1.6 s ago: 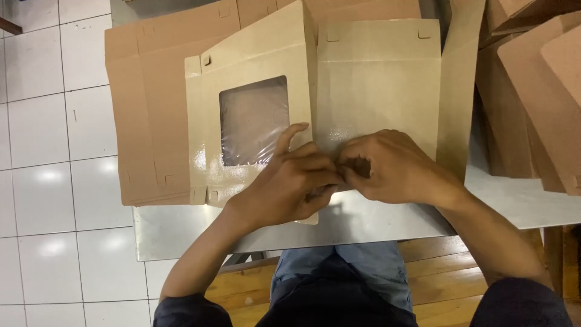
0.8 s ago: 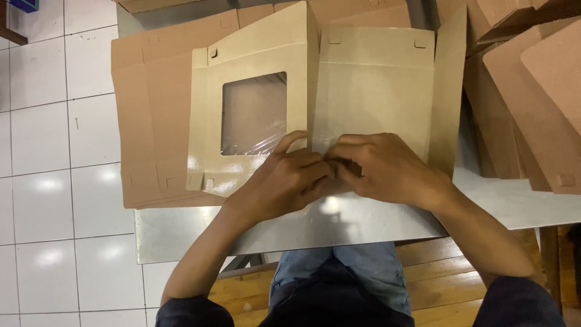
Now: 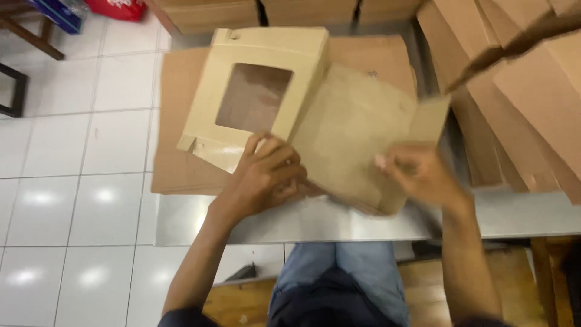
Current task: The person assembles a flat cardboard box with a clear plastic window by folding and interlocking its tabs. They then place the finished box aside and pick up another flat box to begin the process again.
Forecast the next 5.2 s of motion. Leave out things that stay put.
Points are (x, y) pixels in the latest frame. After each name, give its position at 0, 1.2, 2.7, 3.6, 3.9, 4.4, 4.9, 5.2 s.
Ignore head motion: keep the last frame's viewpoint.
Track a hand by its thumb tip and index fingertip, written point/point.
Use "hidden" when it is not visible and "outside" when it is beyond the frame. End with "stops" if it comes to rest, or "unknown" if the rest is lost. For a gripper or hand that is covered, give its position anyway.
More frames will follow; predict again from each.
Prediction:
cardboard box with clear window: (313, 114) (333, 131) (357, 89) (364, 90) (362, 87) (356, 84) stops
left hand: (294, 170)/(300, 177) (244, 93)/(251, 82) (337, 143)/(337, 137) (337, 128)/(358, 123) (344, 121)/(356, 125) (342, 127)/(357, 125) (347, 116)/(353, 121) (346, 118)/(353, 123)
right hand: (377, 162)/(387, 177) (422, 129)/(426, 126) (368, 168)/(364, 156) (358, 156)/(354, 159) (366, 151)/(365, 159) (356, 135)/(359, 139) (359, 130)/(361, 141) (366, 128)/(366, 146)

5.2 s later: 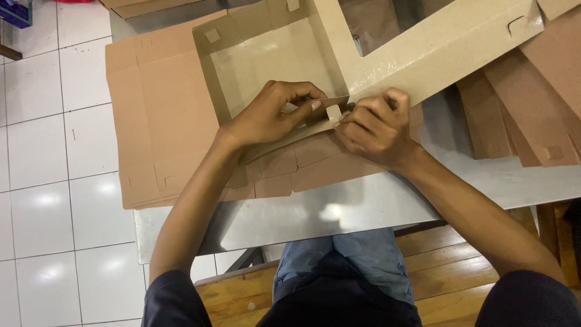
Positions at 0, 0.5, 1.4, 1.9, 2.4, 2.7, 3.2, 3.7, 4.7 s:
cardboard box with clear window: (329, 56) (328, 56) (323, 57) (322, 59) (326, 58) (324, 61) (316, 62) stops
left hand: (319, 103)/(329, 108) (320, 111)/(337, 107) (318, 102)/(325, 108) (322, 119)/(329, 116) (322, 113)/(331, 112) (319, 118)/(334, 116) (314, 127)/(326, 121) (318, 122)/(326, 117) (287, 127)/(297, 119)
right hand: (345, 110)/(348, 131) (336, 111)/(344, 131) (327, 128)/(335, 138) (325, 131)/(328, 139) (329, 130)/(335, 137) (329, 133)/(330, 139) (331, 123)/(335, 139) (330, 121)/(330, 125) (331, 133)/(329, 130)

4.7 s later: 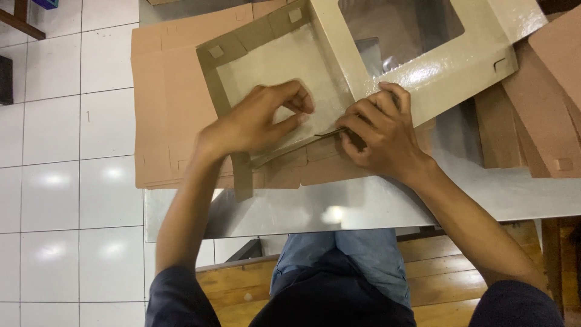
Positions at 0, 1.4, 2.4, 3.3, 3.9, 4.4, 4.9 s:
left hand: (301, 117)/(311, 110) (275, 140)/(278, 137) (249, 129)/(249, 128) (261, 135)/(262, 135) (257, 132)/(259, 132) (252, 127)/(253, 127) (257, 130)/(258, 132)
right hand: (342, 129)/(341, 125) (310, 142)/(317, 129) (272, 138)/(273, 149) (270, 135)/(272, 148) (271, 133)/(272, 146) (271, 134)/(268, 140) (270, 145)/(272, 150)

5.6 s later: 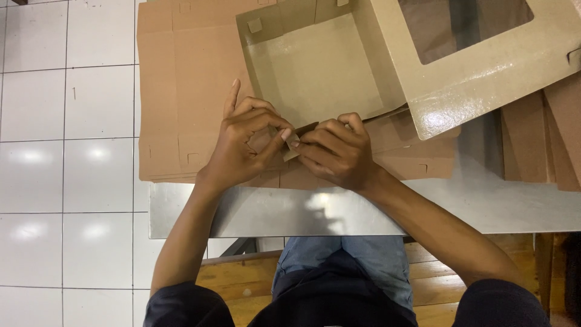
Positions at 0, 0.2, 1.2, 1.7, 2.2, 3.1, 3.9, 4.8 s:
cardboard box with clear window: (379, 59) (379, 58) (379, 59) (374, 57) (368, 60) (372, 57) (347, 54) (354, 60)
left hand: (290, 128)/(292, 130) (293, 132)/(293, 134) (294, 150)/(291, 138) (285, 159)/(286, 144) (286, 173)/(288, 164) (285, 156)/(285, 152) (253, 127)/(255, 116) (338, 116)/(337, 117)
right hand: (295, 142)/(298, 150) (295, 145)/(297, 152) (291, 149)/(296, 155) (300, 149)/(294, 144) (295, 156)/(290, 162) (288, 137)/(290, 148) (288, 100)/(295, 111) (355, 112)/(357, 115)

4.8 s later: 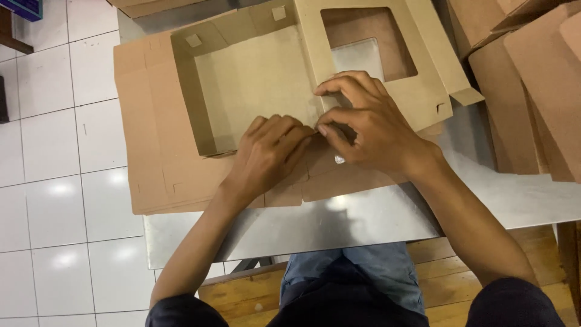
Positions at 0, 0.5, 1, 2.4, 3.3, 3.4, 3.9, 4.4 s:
cardboard box with clear window: (313, 77) (322, 81) (330, 95) (324, 109) (289, 144) (296, 141) (299, 114) (304, 117)
left hand: (307, 133)/(306, 135) (305, 145)/(308, 150) (311, 162)/(324, 163) (313, 173)/(315, 166) (317, 251)/(312, 209) (334, 266)/(330, 211) (379, 183)/(380, 111) (380, 152)/(383, 164)
right hand: (322, 129)/(326, 130) (319, 149)/(319, 151) (330, 163)/(331, 169) (316, 152)/(308, 145) (354, 170)/(358, 153) (355, 170)/(361, 155) (369, 71)/(379, 36) (397, 86)/(380, 55)

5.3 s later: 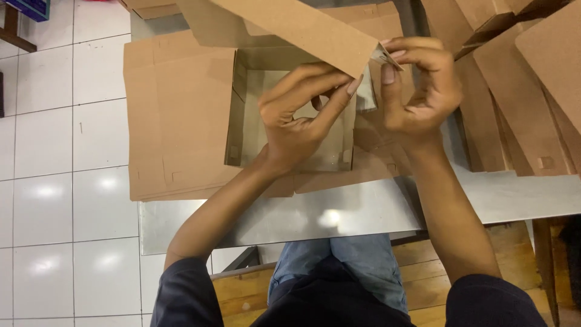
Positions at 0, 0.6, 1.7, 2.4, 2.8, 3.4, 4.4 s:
cardboard box with clear window: (292, 77) (284, 91) (274, 91) (274, 84) (275, 68) (270, 74) (273, 77)
left hand: (352, 85)/(348, 79) (356, 93)/(352, 84) (351, 87)/(347, 70) (341, 81)/(336, 74) (341, 82)/(334, 78) (343, 82)/(338, 71) (340, 81)/(336, 75)
right hand: (390, 62)/(398, 60) (387, 68)/(381, 64) (367, 73)/(368, 68) (366, 74)/(367, 73) (360, 78)/(363, 76) (364, 77)/(365, 76) (350, 81)/(359, 74)

